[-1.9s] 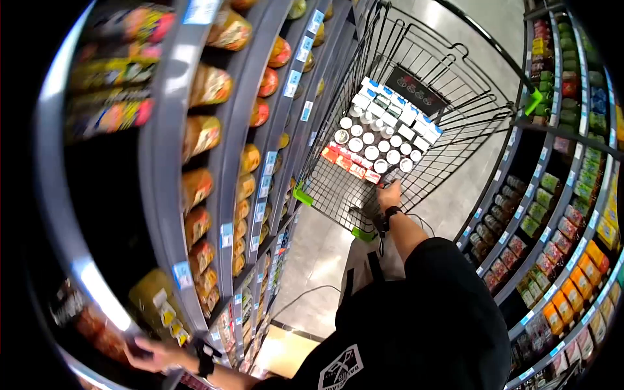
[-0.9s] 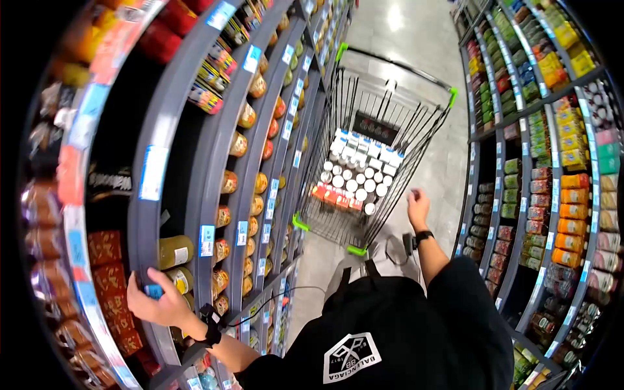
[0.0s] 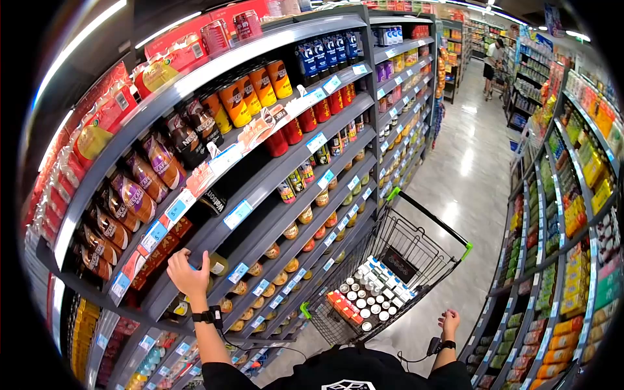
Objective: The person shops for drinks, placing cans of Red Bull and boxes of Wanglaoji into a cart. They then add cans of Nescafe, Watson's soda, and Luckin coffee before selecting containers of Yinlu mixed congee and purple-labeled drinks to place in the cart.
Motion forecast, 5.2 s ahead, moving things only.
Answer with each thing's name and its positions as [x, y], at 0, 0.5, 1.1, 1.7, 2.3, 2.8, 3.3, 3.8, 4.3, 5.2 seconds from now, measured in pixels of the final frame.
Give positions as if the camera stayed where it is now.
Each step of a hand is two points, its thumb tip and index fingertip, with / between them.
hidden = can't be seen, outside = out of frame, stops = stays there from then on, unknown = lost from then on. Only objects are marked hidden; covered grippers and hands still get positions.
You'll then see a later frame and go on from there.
red Wanglaoji can: [277, 143] [277, 143] [277, 143] [277, 143] [277, 145] [277, 146] [271, 150] [278, 152] [340, 220] [398, 210]
red Wanglaoji can: [293, 132] [293, 132] [293, 132] [293, 132] [296, 133] [293, 131] [294, 128] [324, 135] [425, 218] [459, 250]
left hand: [203, 251]/[188, 250] [204, 251]/[189, 250] [203, 252]/[187, 250] [279, 213]/[274, 209] [282, 139]/[267, 132] [284, 142]/[265, 133] [284, 145]/[264, 139] [292, 150]/[270, 140] [354, 221]/[339, 207] [404, 213]/[397, 206]
right hand: [446, 309]/[446, 307] [435, 314]/[434, 313] [435, 313]/[435, 312] [412, 245]/[415, 240] [291, 135]/[300, 120] [284, 135]/[289, 110] [287, 134]/[296, 107] [324, 130]/[338, 127] [421, 219]/[430, 209] [455, 249]/[465, 247]

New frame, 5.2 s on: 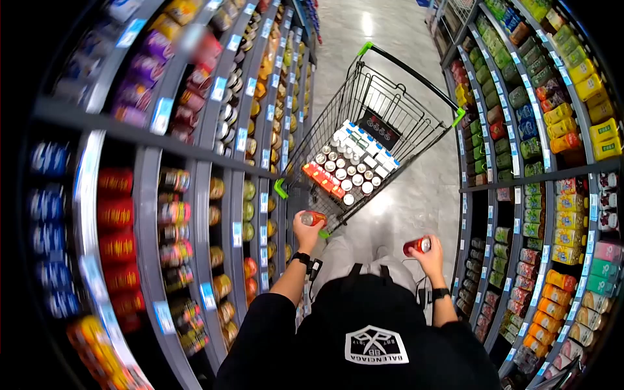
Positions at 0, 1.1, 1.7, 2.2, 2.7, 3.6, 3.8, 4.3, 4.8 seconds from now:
red Wanglaoji can: [312, 218] [303, 176] stops
red Wanglaoji can: [417, 247] [314, 183] stops
red Wanglaoji can: [135, 304] [135, 304] [135, 304] [135, 304] [135, 308] [140, 338] [145, 344] [149, 348] [228, 309]
red Wanglaoji can: [128, 330] [128, 330] [128, 330] [128, 330] [117, 306] [124, 316] [125, 321] [153, 323] [322, 197]
left hand: [322, 218]/[308, 210] [308, 220]/[304, 217] [317, 264]/[314, 262] [170, 310]/[162, 314] [124, 305]/[118, 311] [130, 321]/[122, 335] [140, 333]/[133, 344] [156, 337]/[142, 351] [245, 308]/[216, 311]
right hand: [410, 248]/[425, 236] [312, 181]/[324, 183] [326, 195]/[325, 198] [226, 244]/[216, 233] [124, 296]/[111, 279] [129, 305]/[110, 301] [135, 307]/[113, 308] [168, 317]/[149, 308] [324, 187]/[328, 187]

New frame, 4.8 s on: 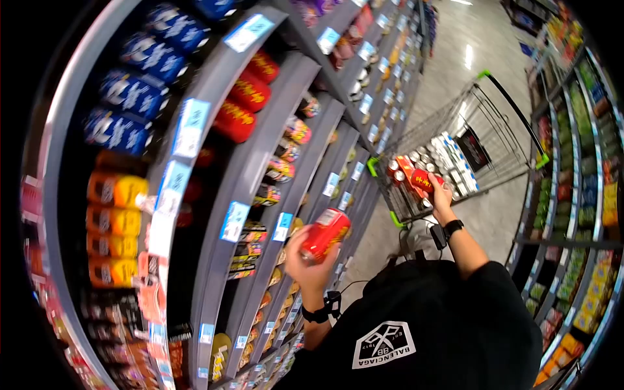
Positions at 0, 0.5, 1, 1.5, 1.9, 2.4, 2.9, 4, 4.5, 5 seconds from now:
red Wanglaoji can: [325, 235] [383, 260] [385, 244] [391, 199] [410, 189] [412, 197] stops
red Wanglaoji can: [425, 180] [412, 196] [403, 189] stops
red Wanglaoji can: [234, 120] [234, 120] [234, 120] [234, 120] [234, 120] [234, 120] [234, 120] [234, 120] [230, 128] [233, 136]
left hand: [336, 244]/[306, 234] [390, 261]/[383, 247] [392, 239]/[378, 236] [395, 195]/[383, 194] [382, 209]/[385, 208] [378, 236]/[382, 240] [375, 231]/[379, 224] [245, 164]/[246, 163] [238, 113]/[206, 131] [243, 127]/[210, 138]
right hand: [430, 172]/[430, 175] [414, 189]/[418, 193] [398, 184]/[405, 191] [402, 196]/[387, 185] [407, 188]/[415, 182] [408, 198]/[418, 189] [379, 233]/[366, 226] [243, 89]/[239, 59] [233, 95]/[230, 69] [232, 100]/[229, 71]

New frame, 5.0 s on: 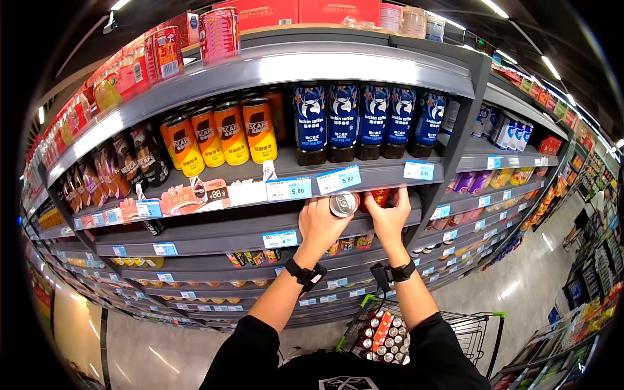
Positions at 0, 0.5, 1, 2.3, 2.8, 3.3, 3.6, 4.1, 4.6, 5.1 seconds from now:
red Wanglaoji can: [343, 204] [344, 207] [337, 205] [298, 186] [368, 280] [377, 324] [373, 315] stops
red Wanglaoji can: [381, 197] [397, 195] [426, 282] [359, 352] stops
left hand: [353, 208]/[333, 188] [358, 213]/[335, 191] [357, 212]/[338, 191] [305, 204]/[296, 192] [381, 297]/[381, 271] [379, 330]/[384, 319] [374, 321]/[379, 313] [380, 323]/[386, 314] [303, 357]/[298, 358] [245, 366]/[244, 360]
right hand: [369, 190]/[386, 174] [385, 188]/[412, 183] [443, 274]/[444, 269] [360, 349]/[364, 351] [376, 359]/[383, 362] [403, 365]/[410, 365] [401, 366]/[406, 364] [400, 367]/[403, 366] [393, 361]/[396, 361] [370, 324]/[382, 319]

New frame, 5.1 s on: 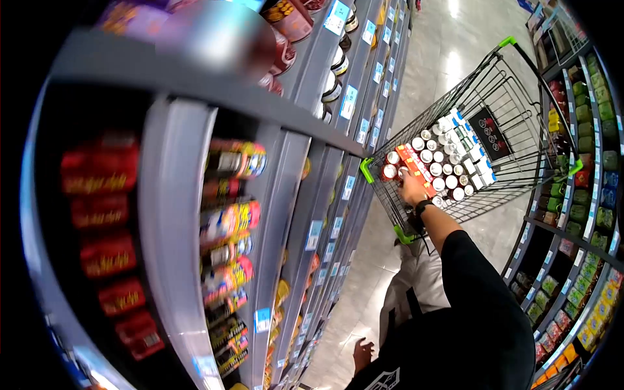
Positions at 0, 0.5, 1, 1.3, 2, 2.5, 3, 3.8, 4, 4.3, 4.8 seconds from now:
red Wanglaoji can: hidden hidden hidden hidden [80, 277] [109, 190] [115, 212] [409, 185] [396, 189] [392, 192] [393, 179]
left hand: [370, 341]/[365, 336] [384, 324]/[380, 320] [393, 321]/[389, 318] [389, 316]/[386, 311] [365, 330]/[366, 328] [381, 318]/[379, 315] [378, 327]/[375, 323] [389, 331]/[392, 329] [393, 338]/[391, 334] [400, 342]/[399, 338] [387, 330]/[385, 326]
right hand: [399, 188]/[402, 168] [392, 176]/[384, 165] [389, 171]/[384, 163] [400, 189]/[397, 181] [178, 324]/[141, 286] [83, 220]/[80, 149] [63, 258]/[48, 153] [408, 186]/[425, 173] [397, 192]/[405, 175] [394, 191]/[390, 179] [428, 211]/[430, 206]

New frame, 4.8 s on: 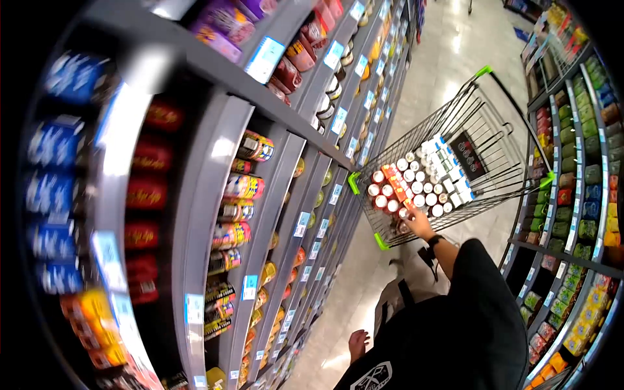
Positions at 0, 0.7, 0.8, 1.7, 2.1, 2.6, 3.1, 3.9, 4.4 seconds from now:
purple congee can: hidden outside outside outside outside outside outside [374, 54] [418, 129]
purple congee can: hidden outside outside outside outside outside outside [418, 33] [487, 97]
left hand: [364, 331]/[363, 328] [372, 311]/[372, 310] [380, 306]/[379, 306] [435, 287]/[429, 283] [432, 267]/[427, 264] [333, 27]/[311, 12] outside [390, 44]/[347, 29] [420, 104]/[421, 110]
right hand: [405, 219]/[407, 215] [504, 212]/[506, 210] [510, 196]/[512, 197] [516, 144]/[512, 152] [505, 183]/[501, 185] [441, 67]/[435, 57] outside [420, 20]/[426, 16] [487, 86]/[493, 94]

